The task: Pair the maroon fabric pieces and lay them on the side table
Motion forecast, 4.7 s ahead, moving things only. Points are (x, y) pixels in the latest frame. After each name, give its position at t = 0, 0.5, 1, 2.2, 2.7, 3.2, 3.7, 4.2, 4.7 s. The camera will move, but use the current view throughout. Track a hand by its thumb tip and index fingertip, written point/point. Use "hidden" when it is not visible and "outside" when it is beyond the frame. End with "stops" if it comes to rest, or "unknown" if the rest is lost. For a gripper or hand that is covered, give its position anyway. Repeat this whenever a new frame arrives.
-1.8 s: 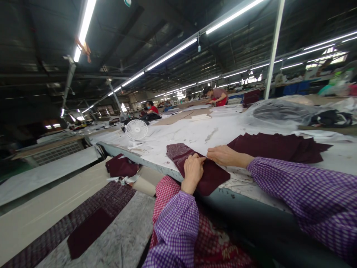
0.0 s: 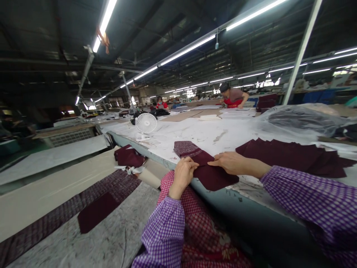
maroon fabric piece: (216, 176) (215, 177) (213, 177) (270, 155) (267, 150) stops
maroon fabric piece: (190, 151) (190, 151) (190, 151) (190, 151) (193, 151) (175, 148) (217, 178) (220, 173) (221, 173)
left hand: (196, 165)/(200, 167) (190, 166)/(193, 167) (186, 165)/(190, 166) (209, 176)/(209, 175) (182, 155)/(184, 158) (174, 157)/(175, 161) (203, 163)/(205, 166) (211, 161)/(215, 158) (211, 161)/(215, 158)
right hand: (222, 163)/(208, 164) (215, 164)/(198, 164) (211, 164)/(195, 166) (265, 138)/(267, 138) (202, 163)/(198, 162) (199, 148)/(194, 156) (218, 165)/(205, 153) (221, 155)/(215, 153) (223, 155)/(218, 157)

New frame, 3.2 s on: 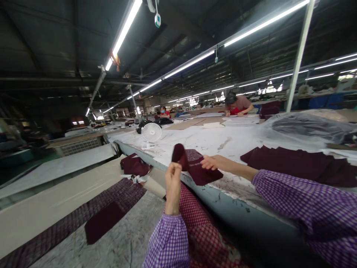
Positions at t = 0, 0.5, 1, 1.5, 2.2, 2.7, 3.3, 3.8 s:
maroon fabric piece: (180, 156) (222, 186) (226, 182) (227, 182) (227, 182) (228, 183) (224, 183) (224, 182)
left hand: (179, 165)/(180, 170) (207, 171)/(210, 175) (216, 169)/(219, 166) (216, 169)/(220, 166) (217, 169)/(222, 169) (216, 169)/(221, 169) (203, 172)/(207, 173) (199, 172)/(202, 171)
right hand: (204, 157)/(199, 165) (223, 173)/(209, 161) (226, 163)/(220, 161) (228, 163)/(223, 165) (225, 168)/(223, 169) (225, 167)/(221, 170) (227, 171)/(214, 171) (225, 170)/(210, 173)

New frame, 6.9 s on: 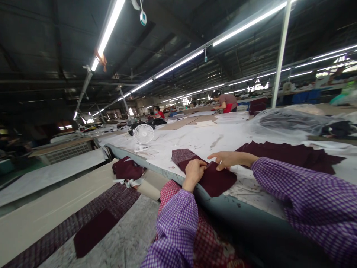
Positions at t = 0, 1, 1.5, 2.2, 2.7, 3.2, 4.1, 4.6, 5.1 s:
maroon fabric piece: (216, 179) (217, 177) (217, 177) (218, 177) (216, 178) (213, 178) (213, 179) (209, 181) (209, 182)
left hand: (205, 167)/(208, 166) (206, 165)/(212, 166) (207, 166)/(212, 165) (207, 166)/(213, 165) (199, 170)/(202, 168) (198, 169)/(201, 169) (192, 171)/(196, 172) (193, 171)/(196, 173) (188, 168)/(189, 168)
right hand: (218, 170)/(207, 158) (218, 161)/(214, 162) (215, 162)/(216, 164) (216, 161)/(213, 163) (219, 165)/(213, 168) (218, 166)/(207, 168) (214, 166)/(201, 168) (204, 170)/(199, 174) (207, 170)/(192, 175)

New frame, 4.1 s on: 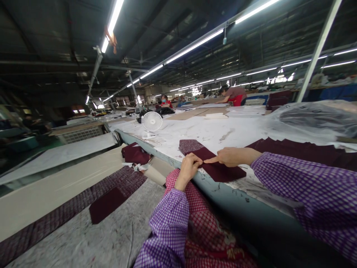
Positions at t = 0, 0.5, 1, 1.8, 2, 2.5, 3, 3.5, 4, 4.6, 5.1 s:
maroon fabric piece: (223, 171) (220, 173) (220, 174) (282, 149) (277, 150) stops
maroon fabric piece: (195, 149) (195, 149) (195, 149) (195, 149) (201, 151) (198, 148) (158, 155) (223, 166) (228, 174) stops
left hand: (200, 162)/(203, 163) (200, 162)/(203, 164) (196, 158)/(197, 159) (205, 165)/(203, 164) (199, 160)/(201, 162) (193, 156)/(195, 157) (160, 155)/(162, 156) (215, 174)/(218, 179) (218, 159)/(221, 157) (218, 160)/(224, 160) (220, 160)/(224, 163)
right hand: (223, 159)/(209, 160) (213, 162)/(207, 166) (216, 163)/(199, 166) (273, 137)/(273, 133) (270, 135)/(268, 132) (203, 152)/(202, 155) (202, 159)/(199, 155) (220, 160)/(214, 151) (226, 161)/(219, 149) (228, 157)/(226, 159) (232, 158)/(227, 161)

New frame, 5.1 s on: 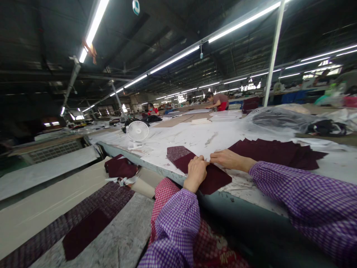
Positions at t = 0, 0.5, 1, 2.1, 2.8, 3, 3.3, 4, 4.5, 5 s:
maroon fabric piece: (214, 179) (211, 179) (206, 181) (204, 181) (256, 153) (253, 151) stops
maroon fabric piece: (180, 156) (180, 156) (180, 156) (180, 156) (180, 156) (180, 156) (187, 156) (186, 154) (140, 160) (152, 159)
left hand: (206, 164)/(210, 166) (201, 167)/(205, 167) (195, 167)/(198, 169) (183, 168)/(186, 168) (194, 168)/(192, 167) (191, 166)/(191, 167) (189, 165)/(192, 167) (181, 161)/(184, 162) (143, 163)/(144, 164) unknown
right hand: (216, 161)/(213, 164) (210, 163)/(206, 166) (213, 166)/(201, 168) (206, 166)/(190, 171) (252, 142)/(250, 140) (249, 141)/(247, 139) (219, 142)/(214, 143) (192, 161)/(190, 163) (189, 166)/(186, 163) (185, 185)/(179, 201)

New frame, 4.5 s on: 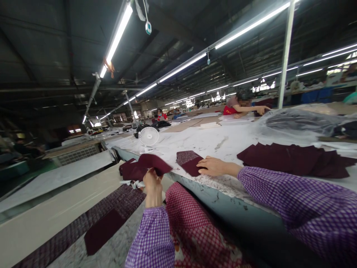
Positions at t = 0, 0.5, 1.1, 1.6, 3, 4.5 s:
maroon fabric piece: (153, 164) (168, 164) (194, 163) (209, 182) (219, 185) (214, 185)
right hand: (199, 171)/(196, 168) (195, 189)/(190, 205) (202, 170)/(194, 162) (217, 182)/(206, 177) (222, 169)/(220, 171) (217, 171)/(203, 173)

